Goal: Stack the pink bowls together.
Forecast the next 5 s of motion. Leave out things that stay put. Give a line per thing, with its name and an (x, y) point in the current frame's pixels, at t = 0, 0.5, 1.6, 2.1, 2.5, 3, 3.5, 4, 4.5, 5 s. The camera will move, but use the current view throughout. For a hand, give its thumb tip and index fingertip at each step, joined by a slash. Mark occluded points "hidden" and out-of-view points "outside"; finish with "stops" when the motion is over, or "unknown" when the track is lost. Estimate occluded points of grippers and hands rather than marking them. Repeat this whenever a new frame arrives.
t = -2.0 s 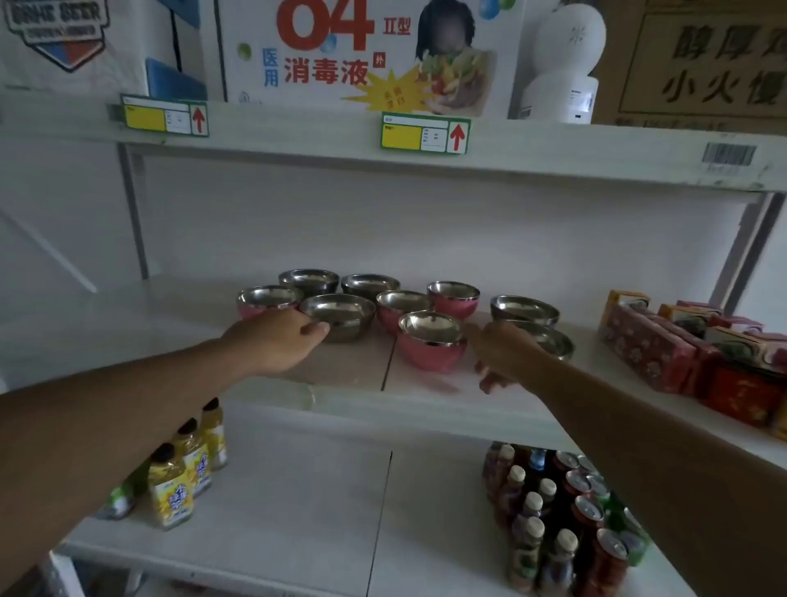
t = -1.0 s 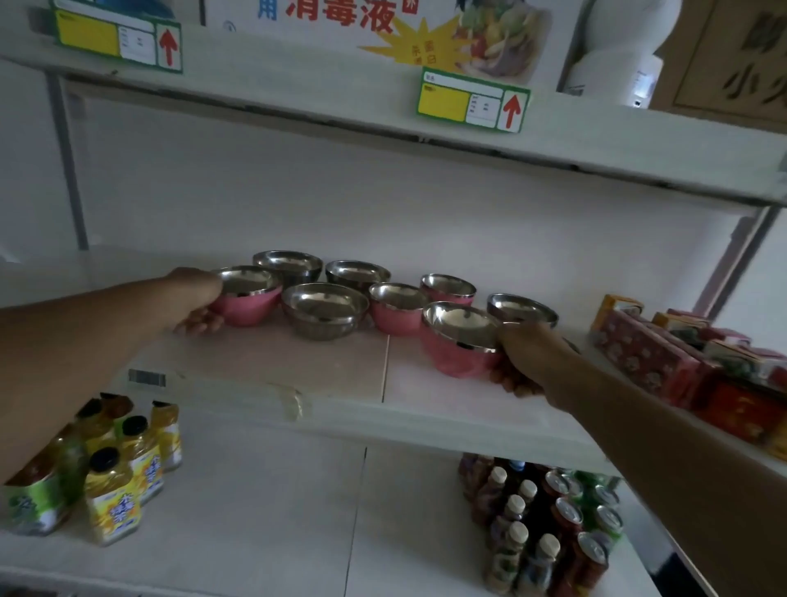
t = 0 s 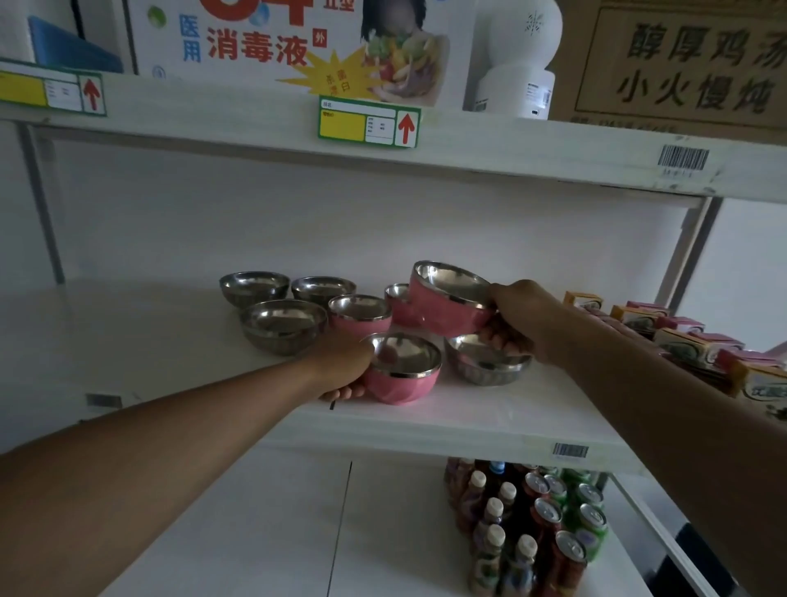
pink bowl with steel interior: (401, 367) (397, 379) (397, 379) (397, 379) (397, 379) (397, 379) (401, 380) (300, 378) (175, 364) (154, 344)
pink bowl with steel interior: (450, 298) (405, 339) (399, 339) (399, 339) (399, 339) (399, 339) (401, 340) (296, 336) (165, 322) (147, 305)
left hand: (370, 346)/(367, 378) (336, 326)/(319, 364) (327, 373)/(303, 390) (332, 370)/(297, 403) (308, 340)/(274, 378) (271, 320)/(252, 347) (376, 391)/(380, 350) (274, 387)/(274, 359) (144, 381)/(147, 354) (119, 362)/(116, 339)
right hand: (488, 303)/(478, 329) (435, 330)/(439, 358) (466, 402)/(464, 407) (496, 385)/(491, 397) (488, 359)/(489, 371) (474, 350)/(473, 357) (413, 402)/(422, 390) (313, 399)/(307, 361) (173, 379)/(181, 344) (188, 353)/(200, 358)

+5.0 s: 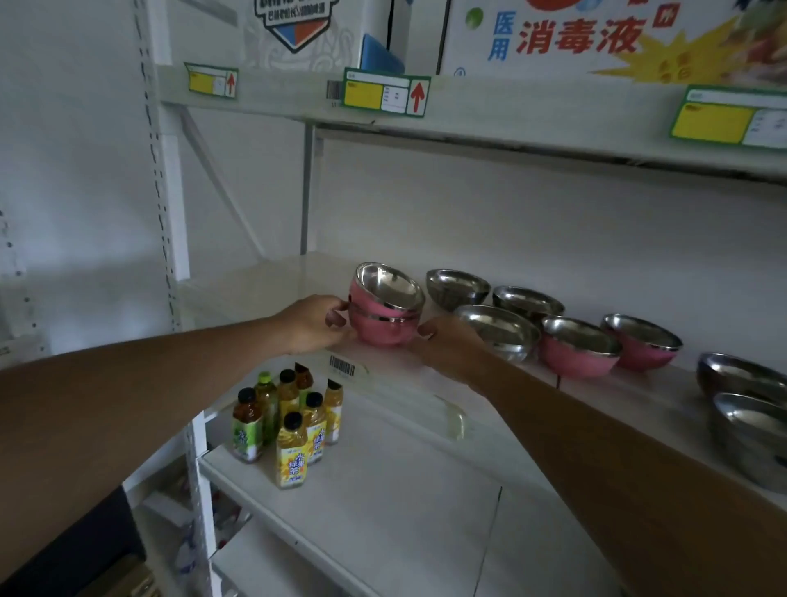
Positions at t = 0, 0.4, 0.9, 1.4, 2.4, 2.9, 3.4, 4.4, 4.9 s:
silver steel bowl: (498, 332) (498, 332) (498, 332) (498, 332) (502, 342) (545, 374) (712, 455) (753, 453) outside
silver steel bowl: (756, 438) (756, 438) (756, 438) (756, 438) (756, 438) (756, 438) (756, 438) outside outside
left hand: (355, 335)/(351, 313) (373, 379)/(363, 358) (554, 432)/(521, 438) (507, 347)/(472, 359) (464, 331)/(469, 352) (496, 347)/(495, 380) (609, 404)/(622, 445) (634, 396)/(638, 425) (751, 430)/(745, 470)
right hand: (410, 343)/(416, 349) (497, 403)/(497, 403) (685, 483)/(673, 481) (622, 416)/(613, 418) (640, 397)/(647, 416) (658, 439)/(649, 440) outside outside outside

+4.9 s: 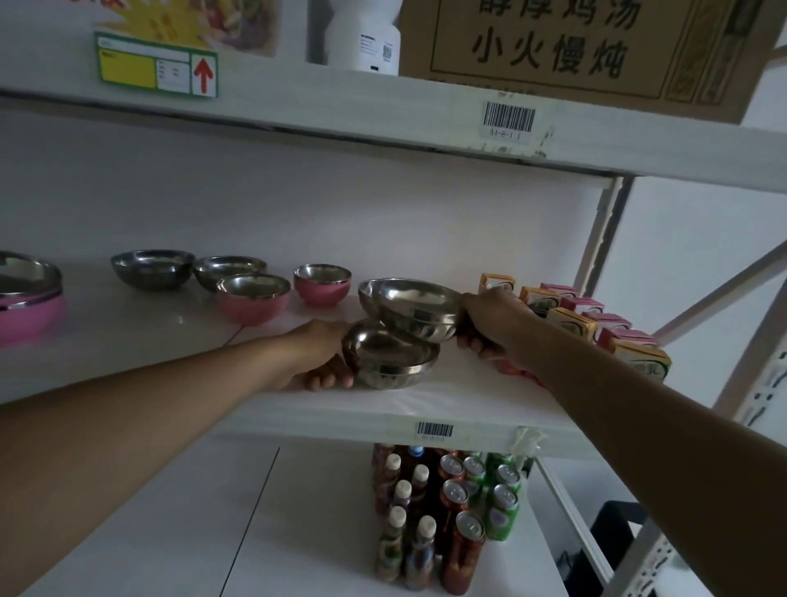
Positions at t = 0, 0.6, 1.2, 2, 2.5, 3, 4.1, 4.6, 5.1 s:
pink bowl with steel interior: (253, 298) (253, 298) (253, 298) (253, 298) (253, 298) (254, 297) (220, 310) (58, 370) outside
pink bowl with steel interior: (322, 284) (322, 284) (322, 284) (322, 284) (322, 284) (322, 284) (311, 275) (188, 301) (118, 274)
silver steel bowl: (413, 309) (390, 338) (400, 322) stops
left hand: (344, 326)/(352, 356) (273, 327)/(261, 363) (174, 352)/(156, 379) (132, 347)/(103, 374) (200, 299)/(174, 322) (234, 277)/(219, 309) (185, 294)/(183, 325) outside outside
right hand: (461, 303)/(454, 332) (429, 308)/(427, 350) (399, 315)/(393, 309) (266, 357)/(273, 347) (323, 323)/(324, 330) (333, 306)/(333, 303) (328, 271)/(327, 293) (219, 294)/(214, 322) (161, 271)/(149, 289)

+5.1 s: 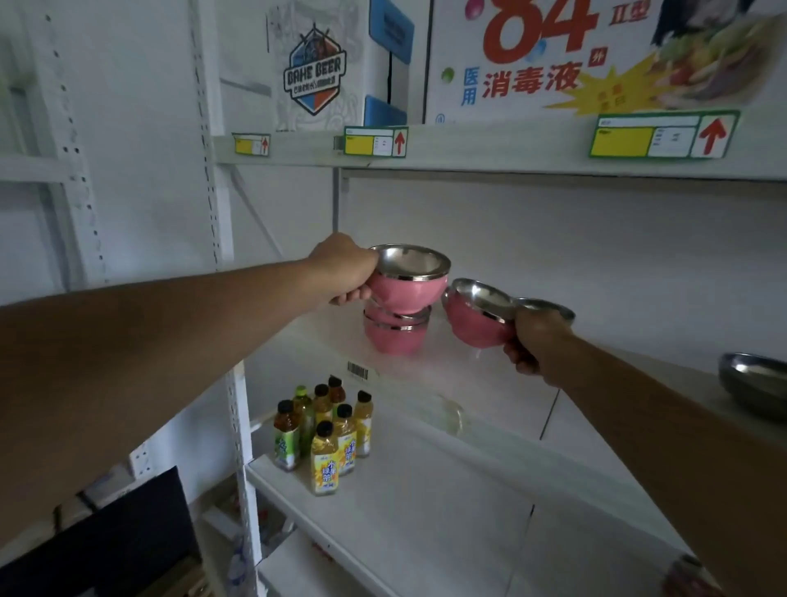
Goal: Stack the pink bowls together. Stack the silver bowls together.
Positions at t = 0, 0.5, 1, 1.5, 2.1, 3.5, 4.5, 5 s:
pink bowl with steel interior: (408, 278) (397, 286) (399, 294) stops
pink bowl with steel interior: (481, 313) (466, 279) (414, 259) (400, 271) stops
silver steel bowl: (546, 310) (546, 310) (546, 310) (546, 310) (546, 310) (546, 310) (537, 318) (565, 316)
left hand: (371, 260)/(367, 286) (370, 275)/(367, 290) (355, 263)/(354, 290) (338, 285)/(326, 319) (353, 344)/(346, 349) (561, 435)/(543, 434) (461, 296)/(448, 312) (465, 297)/(464, 301)
right hand: (516, 315)/(502, 330) (497, 276)/(491, 291) (447, 259)/(439, 271) (444, 259)/(444, 291) (454, 356)/(463, 347) (702, 457)/(694, 439) (565, 314)/(561, 333) (604, 322)/(591, 330)

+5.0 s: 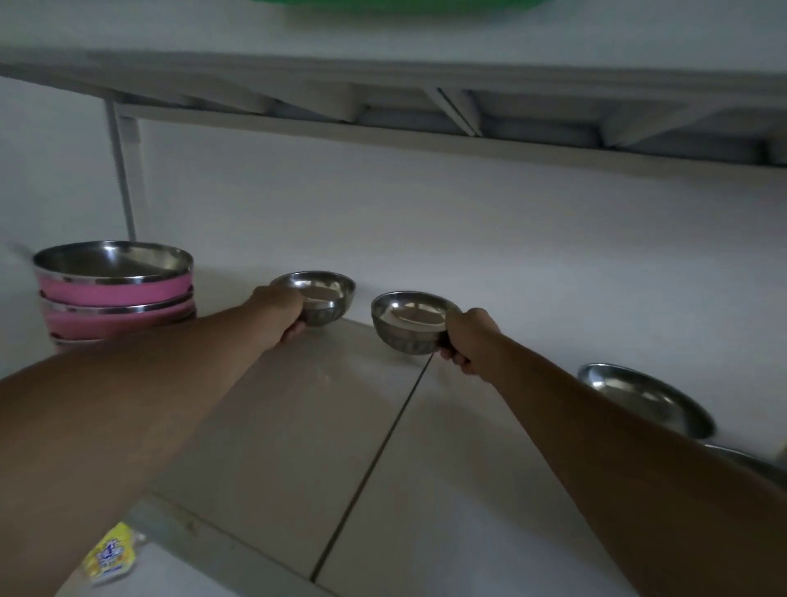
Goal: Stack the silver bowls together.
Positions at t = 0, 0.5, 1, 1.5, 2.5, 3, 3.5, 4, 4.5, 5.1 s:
silver steel bowl: outside outside outside outside outside outside outside (699, 595) (409, 518) (361, 489)
silver steel bowl: (750, 464) (750, 464) (750, 464) (750, 464) (750, 464) (750, 464) (744, 543) (679, 532) (413, 473) (362, 457)
silver steel bowl: (315, 298) (312, 294) (322, 341) (414, 396) outside (771, 469) outside (725, 475) (425, 409) (367, 395)
silver steel bowl: (414, 321) (411, 343) (466, 442) (733, 549) outside outside outside (726, 539) (418, 459) (364, 434)
left hand: (289, 298)/(295, 302) (272, 301)/(288, 304) (258, 350)/(286, 355) (349, 385)/(366, 430) (713, 398)/(743, 447) (715, 391)/(631, 435) outside/(652, 492) (644, 591)/(617, 550) (360, 525)/(348, 470) (265, 555)/(256, 436)
right hand: (458, 328)/(445, 338) (458, 346)/(444, 359) (532, 442)/(503, 476) outside outside outside outside outside/(729, 560) (422, 559)/(454, 475) outside/(521, 463)

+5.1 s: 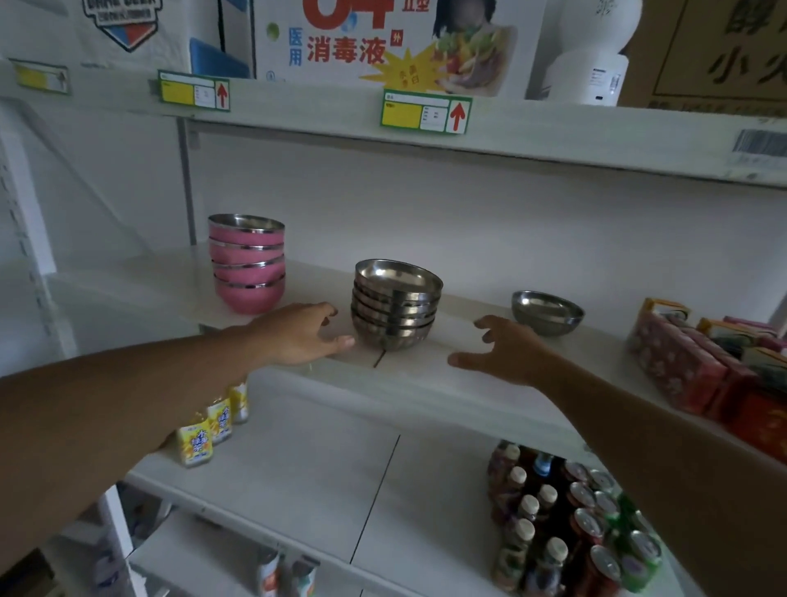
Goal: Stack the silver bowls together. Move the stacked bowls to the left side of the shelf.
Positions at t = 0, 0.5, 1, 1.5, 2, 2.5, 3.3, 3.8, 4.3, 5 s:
silver steel bowl: (547, 313) (547, 313) (547, 313) (547, 313) (545, 313) (530, 307) (458, 263) (401, 268) stops
left hand: (359, 342)/(334, 314) (440, 383)/(417, 351) (554, 377)/(518, 352) (517, 341)/(491, 330) (509, 331)/(486, 320) (508, 351)/(479, 351) (299, 383)/(276, 392) (267, 364)/(249, 362) (303, 364)/(283, 355) (324, 401)/(299, 389)
right hand: (448, 358)/(474, 323) (557, 394)/(569, 353) (636, 408)/(634, 374) (583, 329)/(591, 341) (575, 313)/(576, 332) (556, 315)/(545, 325) (503, 277)/(478, 285) (437, 272)/(434, 280) (451, 257)/(447, 306) (434, 363)/(431, 350)

